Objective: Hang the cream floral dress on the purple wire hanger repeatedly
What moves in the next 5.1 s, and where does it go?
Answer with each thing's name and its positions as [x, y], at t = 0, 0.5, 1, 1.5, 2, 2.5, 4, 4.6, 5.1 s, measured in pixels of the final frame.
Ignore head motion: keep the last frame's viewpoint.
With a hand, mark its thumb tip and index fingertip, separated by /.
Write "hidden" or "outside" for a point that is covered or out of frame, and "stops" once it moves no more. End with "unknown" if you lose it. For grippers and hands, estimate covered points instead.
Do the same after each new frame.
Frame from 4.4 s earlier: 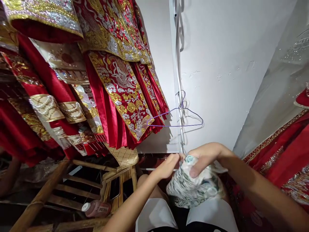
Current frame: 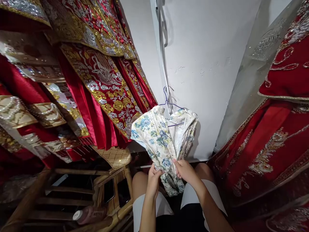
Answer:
cream floral dress: [166, 146] [173, 140] [177, 140] [177, 139] [170, 132] [180, 157] [175, 147] [174, 152] [181, 139]
left hand: [163, 169]/[161, 158] [177, 172]/[176, 165] [185, 166]/[187, 168] [171, 114]/[173, 115] [141, 127]/[141, 128] [152, 148]/[153, 151] [149, 136]/[149, 136] [151, 122]/[155, 120] [149, 116]/[152, 115]
right hand: [171, 159]/[177, 173] [170, 161]/[174, 177] [168, 110]/[170, 114] [167, 115]/[171, 126] [172, 138]/[177, 149] [189, 163]/[193, 180] [192, 126]/[189, 128] [184, 128]/[184, 130] [200, 107]/[202, 111]

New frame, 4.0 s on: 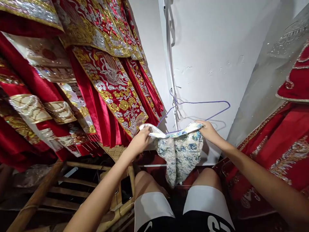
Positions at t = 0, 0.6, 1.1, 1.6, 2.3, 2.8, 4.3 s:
cream floral dress: [178, 150] [176, 154] [185, 141] [175, 146] [149, 173] [175, 144] [183, 140]
purple wire hanger: [186, 113] [186, 113] [186, 113] [186, 113] [130, 136] [186, 105] [176, 111]
left hand: [152, 136]/[152, 137] [155, 122]/[158, 121] [153, 116]/[156, 115] [143, 117]/[149, 118] [137, 108]/[151, 114] [157, 128]/[166, 128] [182, 162]/[183, 160]
right hand: [196, 128]/[194, 130] [188, 130]/[188, 133] [206, 108]/[209, 113] [205, 120]/[198, 122] [171, 151]/[162, 124] [201, 121]/[203, 109] [181, 160]/[185, 168]

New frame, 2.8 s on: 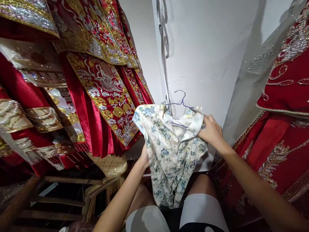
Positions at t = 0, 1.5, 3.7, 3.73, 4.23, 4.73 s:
cream floral dress: [171, 151] [178, 147] [178, 185] [181, 184] [176, 179] [179, 174]
purple wire hanger: [181, 113] [173, 119] stops
left hand: [153, 135]/[162, 135] [178, 170]/[179, 168] [174, 162]/[177, 168] [178, 165]/[181, 171] [165, 157]/[173, 146] [163, 186]/[154, 182]
right hand: [195, 128]/[196, 117] [177, 169]/[181, 177] [185, 158]/[178, 167] [185, 156]/[178, 166] [174, 160]/[175, 163] [183, 141]/[177, 136]

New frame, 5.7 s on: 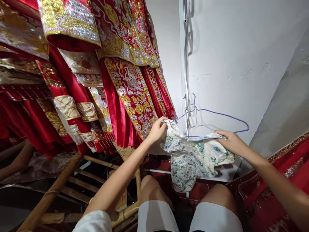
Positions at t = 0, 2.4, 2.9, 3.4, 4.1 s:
cream floral dress: [193, 157] [180, 178] [185, 149] [182, 152] [192, 146]
purple wire hanger: [203, 121] hidden hidden [185, 121] [185, 121]
right hand: [214, 138]/[213, 141] [206, 201]/[193, 149] [207, 173]/[200, 167] [187, 173]/[190, 183] [188, 171]/[189, 184]

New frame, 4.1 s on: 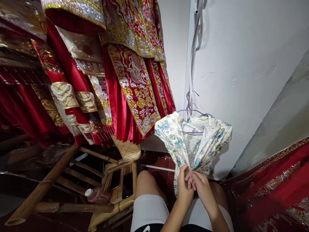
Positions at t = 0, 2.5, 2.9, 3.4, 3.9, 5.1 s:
cream floral dress: [192, 145] [195, 177] [196, 176] [181, 159] [188, 155] [187, 154]
left hand: [193, 179]/[192, 170] [191, 166]/[199, 162] [183, 172]/[179, 172] [157, 146]/[154, 147] [171, 125]/[172, 123] unknown

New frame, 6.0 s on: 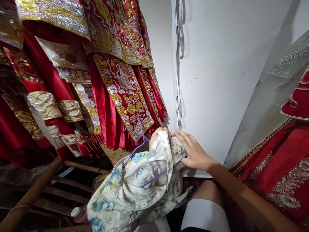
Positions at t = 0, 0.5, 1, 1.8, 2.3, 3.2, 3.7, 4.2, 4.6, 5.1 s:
cream floral dress: [142, 184] [178, 151] [178, 154] [178, 154] [185, 144] [183, 146] [186, 157] [186, 190] [180, 186] [175, 167]
purple wire hanger: [144, 161] [189, 112] [185, 118] stops
left hand: [165, 130]/[164, 138] [157, 146]/[165, 147] [174, 169]/[169, 160] [167, 170]/[159, 164] [184, 177]/[186, 178] [164, 115]/[166, 115] [149, 155]/[149, 157] [193, 173]/[195, 178] [177, 180]/[180, 173] [148, 164]/[151, 168]
right hand: [179, 156]/[171, 136] [201, 131]/[208, 117] [206, 155]/[211, 147] [190, 171]/[193, 180] [188, 144]/[193, 148] [188, 136]/[189, 142] [202, 170]/[203, 179] [190, 158]/[180, 170] [183, 162]/[182, 159] [184, 130]/[183, 129]

